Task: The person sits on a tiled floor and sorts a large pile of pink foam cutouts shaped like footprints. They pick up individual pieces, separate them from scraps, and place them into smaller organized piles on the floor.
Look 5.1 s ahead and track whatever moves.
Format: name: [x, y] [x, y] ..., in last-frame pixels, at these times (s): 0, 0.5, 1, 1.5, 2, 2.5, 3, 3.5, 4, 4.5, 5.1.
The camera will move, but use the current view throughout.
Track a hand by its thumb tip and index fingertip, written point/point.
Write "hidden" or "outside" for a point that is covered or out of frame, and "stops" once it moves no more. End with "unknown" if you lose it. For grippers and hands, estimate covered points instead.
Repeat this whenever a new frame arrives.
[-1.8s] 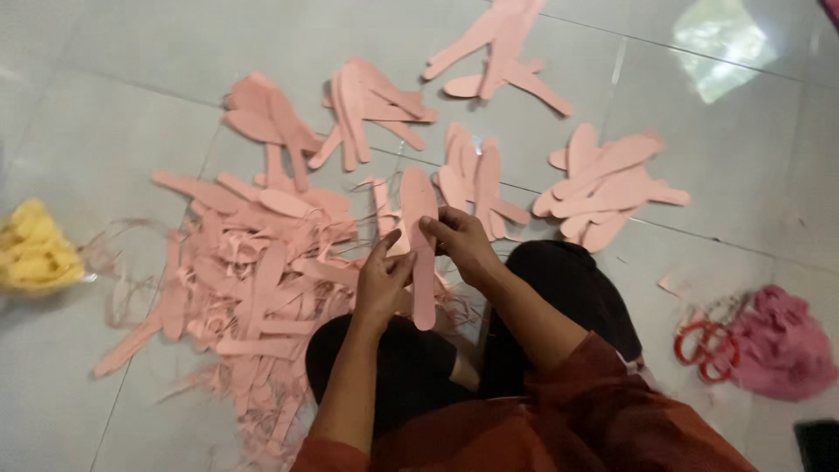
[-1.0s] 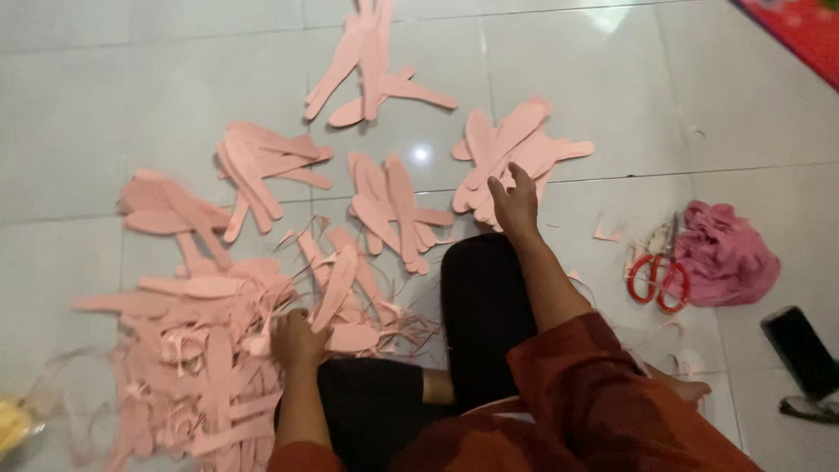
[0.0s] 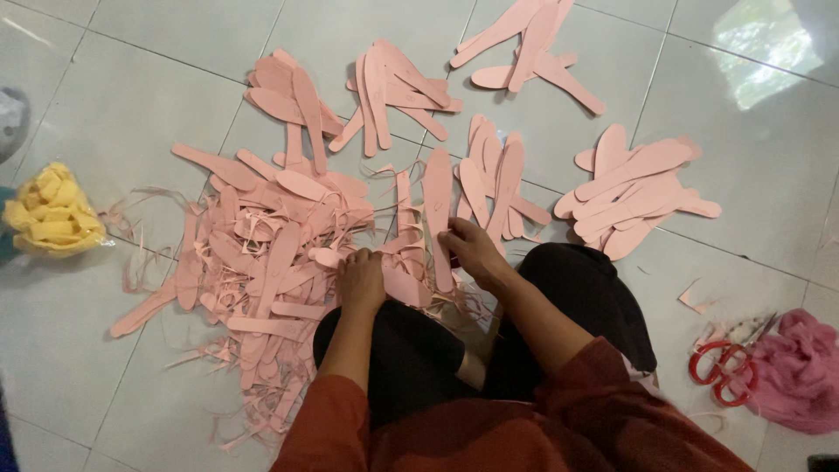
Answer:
pink foam cutout: [438, 216] [360, 150] [301, 112] stops
pink foam cutout: [400, 282] [392, 237] [336, 215] [397, 206] [547, 153] [635, 193] stops
pink foam cutout: hidden hidden hidden hidden hidden hidden hidden [408, 250] [431, 282] [432, 280] [393, 238]
left hand: [376, 273]/[378, 253] [372, 260]/[368, 233] [357, 230]/[370, 226] [389, 234]/[383, 209] [318, 261]/[273, 244] [380, 248]/[365, 229] [418, 267]/[388, 244] [394, 259]/[388, 247] [369, 264]/[372, 251] [406, 259]/[385, 250] [383, 234]/[355, 211]
right hand: [441, 235]/[436, 228] [372, 169]/[375, 154] [382, 240]/[386, 218] [413, 242]/[404, 235] [536, 195]/[531, 186] [562, 209]/[595, 193] [437, 258]/[450, 239] [425, 231]/[423, 241] [432, 273]/[426, 244] [438, 275]/[432, 234] [428, 275]/[426, 271]

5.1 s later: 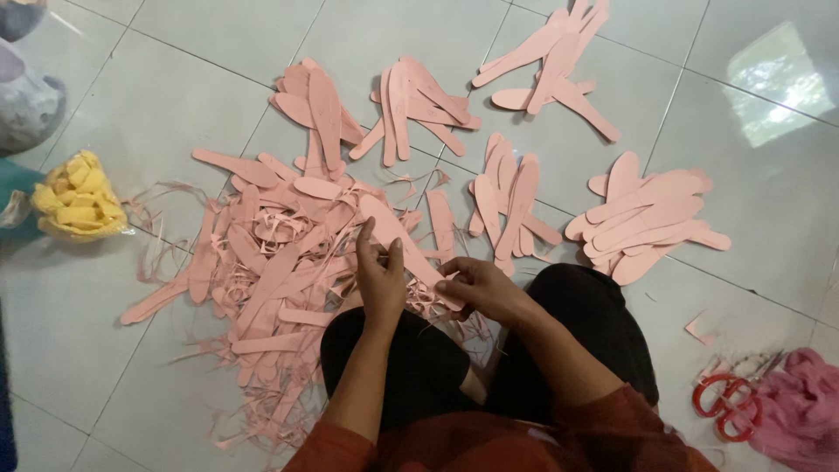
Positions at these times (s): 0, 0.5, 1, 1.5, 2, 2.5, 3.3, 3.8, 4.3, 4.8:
pink foam cutout: [405, 249] [402, 187] [406, 78] stops
bunch of pink foam cutouts: hidden hidden [307, 261] [313, 277] [273, 259] [343, 295] [428, 272] [439, 252] [443, 285] [431, 307]
pink foam cutout: hidden hidden hidden hidden hidden [380, 188] [503, 170] [451, 187] [502, 212] [540, 198]
pink foam cutout: hidden hidden hidden hidden hidden hidden [392, 188] [411, 161] [465, 203] [440, 239]
left hand: [398, 244]/[372, 220] [380, 236]/[344, 217] [304, 306]/[263, 262] [326, 292]/[267, 277] [298, 271]/[289, 292] [379, 300]/[380, 290] [414, 221]/[426, 193] [449, 213]/[472, 204] [446, 216]/[468, 226] [430, 249]/[454, 244]
right hand: [440, 287]/[438, 283] [447, 224]/[442, 215] [414, 241]/[414, 232] [415, 279]/[414, 274] [401, 292]/[401, 286] [345, 187]/[320, 168] [500, 222]/[490, 220] [503, 234]/[486, 223] [512, 237]/[506, 222] [548, 225]/[547, 210]

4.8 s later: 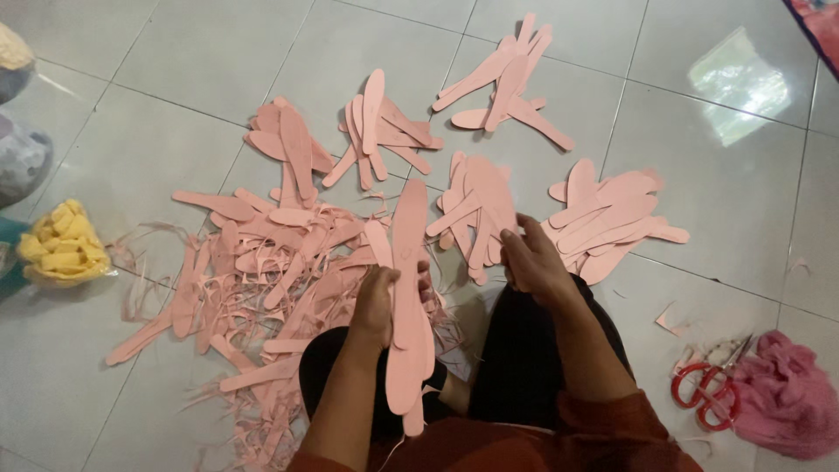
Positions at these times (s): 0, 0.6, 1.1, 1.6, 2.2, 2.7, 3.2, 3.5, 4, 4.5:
bunch of pink foam cutouts: [404, 321] [430, 286] [412, 273] [387, 292] [399, 282] [402, 269] [360, 259] [364, 260] [385, 265] [375, 273]
pink foam cutout: [498, 210] [504, 107] stops
pink foam cutout: hidden hidden [434, 258] [422, 242] [415, 210] [470, 224] [415, 251] [460, 198] stops
pink foam cutout: [408, 256] [456, 215] [493, 264] [498, 235] [455, 248] [490, 227] [439, 274] [435, 279] [434, 281] [446, 268]
left hand: [399, 265]/[422, 259] [443, 234]/[442, 226] [405, 219]/[396, 210] [373, 242]/[372, 238] [374, 240]/[381, 232] [362, 234]/[366, 205] [326, 249]/[307, 217] [335, 251]/[312, 219] [403, 254]/[347, 217] [384, 262]/[326, 242]
right hand: [504, 233]/[505, 220] [463, 198]/[456, 185] [481, 246]/[472, 238] [479, 218]/[476, 212] [449, 227]/[439, 224] [487, 216]/[476, 213] [436, 246]/[420, 246] [429, 253]/[417, 255] [428, 265]/[417, 272] [437, 252]/[429, 258]

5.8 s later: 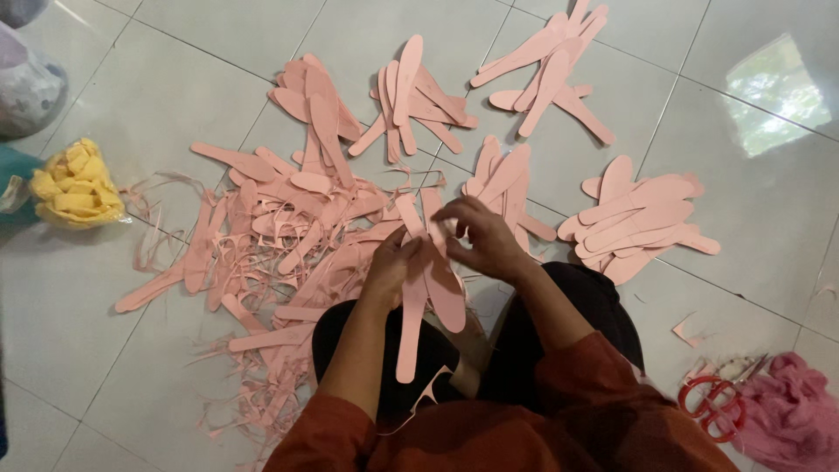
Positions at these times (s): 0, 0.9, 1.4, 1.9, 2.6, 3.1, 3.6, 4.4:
bunch of pink foam cutouts: [426, 278] [417, 263] [537, 83] stops
pink foam cutout: [498, 184] [498, 184] [498, 184] [489, 177] [474, 198] stops
pink foam cutout: hidden hidden [386, 241] [397, 254] [401, 176] [332, 131] stops
bunch of pink foam cutouts: hidden hidden hidden hidden hidden [361, 254] [352, 256] [276, 184]
left hand: [416, 237]/[420, 226] [379, 201]/[364, 189] [448, 258]/[435, 246] [451, 296]/[446, 282] [414, 208]/[415, 200] [344, 220]/[336, 212] [344, 275]/[330, 249] [283, 205]/[288, 205]
right hand: [448, 243]/[440, 220] [424, 278]/[423, 263] [518, 133]/[539, 131] [464, 219]/[499, 195] [425, 247]/[426, 231] [391, 243]/[381, 227] [389, 256]/[377, 234] [424, 253]/[426, 245]

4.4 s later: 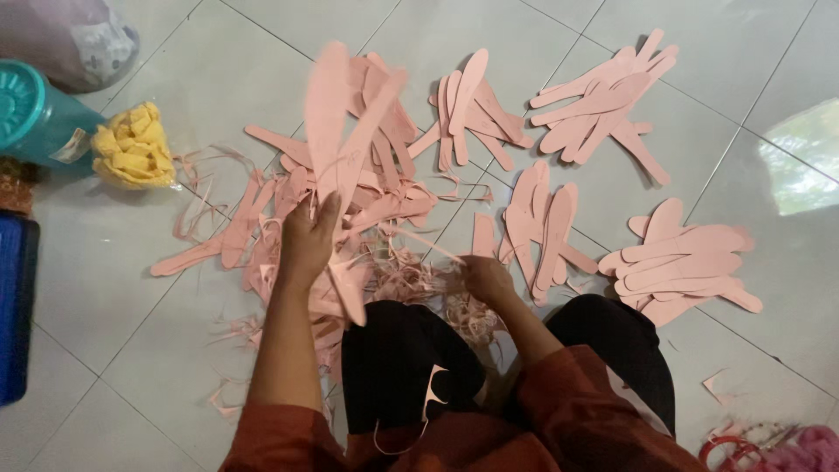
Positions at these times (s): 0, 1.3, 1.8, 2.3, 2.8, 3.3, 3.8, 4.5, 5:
bunch of pink foam cutouts: [338, 177] [484, 264] [455, 264] [462, 281] [494, 241] [478, 231] [489, 246] [458, 233] [470, 247]
pink foam cutout: hidden hidden hidden hidden hidden hidden [504, 271] [512, 244] [505, 258]
left hand: [340, 199]/[342, 199] [475, 250]/[465, 250] [384, 186]/[406, 179] [335, 175]/[366, 161] [453, 229]/[439, 218] [458, 229]/[472, 219] [477, 236]/[494, 228] [467, 237]/[469, 227] [455, 240]/[464, 231]
right hand: [458, 265]/[460, 257] [512, 264]/[512, 248] [482, 258]/[493, 258] [474, 290]/[463, 262] [502, 254]/[494, 230] [511, 242]/[510, 232] [527, 253]/[529, 252] [516, 234]/[508, 236] [500, 249]/[498, 244]

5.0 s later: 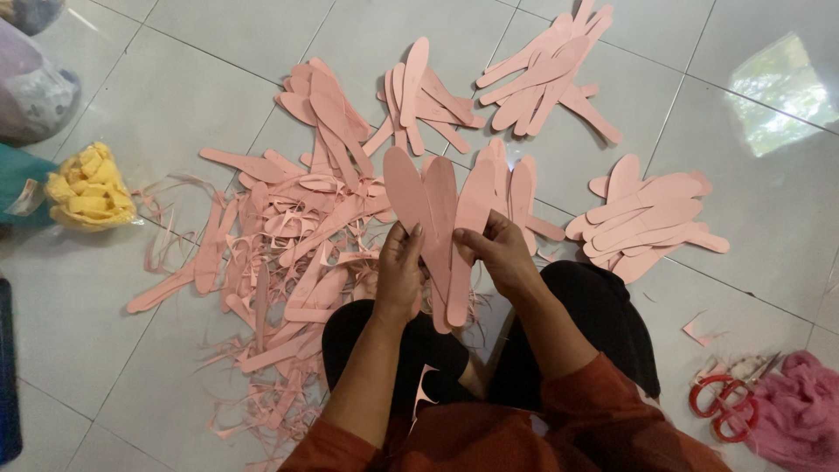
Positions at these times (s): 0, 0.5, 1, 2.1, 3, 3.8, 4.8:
bunch of pink foam cutouts: [430, 233] [427, 232] [376, 248] [391, 233] [391, 228] [411, 245] [423, 243]
pink foam cutout: [468, 239] [489, 232] [488, 230] [459, 209] [414, 102] stops
pink foam cutout: hidden [428, 225] [429, 212] [443, 212] [400, 102] stops
pink foam cutout: [414, 216] [397, 223] [368, 239] [385, 236] [377, 232] [400, 232] [567, 79]
left hand: [416, 229]/[425, 219] [401, 231]/[406, 221] [383, 237]/[378, 230] [406, 244]/[398, 230] [387, 236]/[394, 228] [408, 242]/[413, 241] [431, 256]/[391, 229]
right hand: [459, 230]/[458, 226] [480, 224]/[474, 218] [475, 225]/[467, 221] [443, 219]/[446, 208] [427, 248]/[415, 254] [422, 258]/[426, 240] [545, 110]/[573, 102]

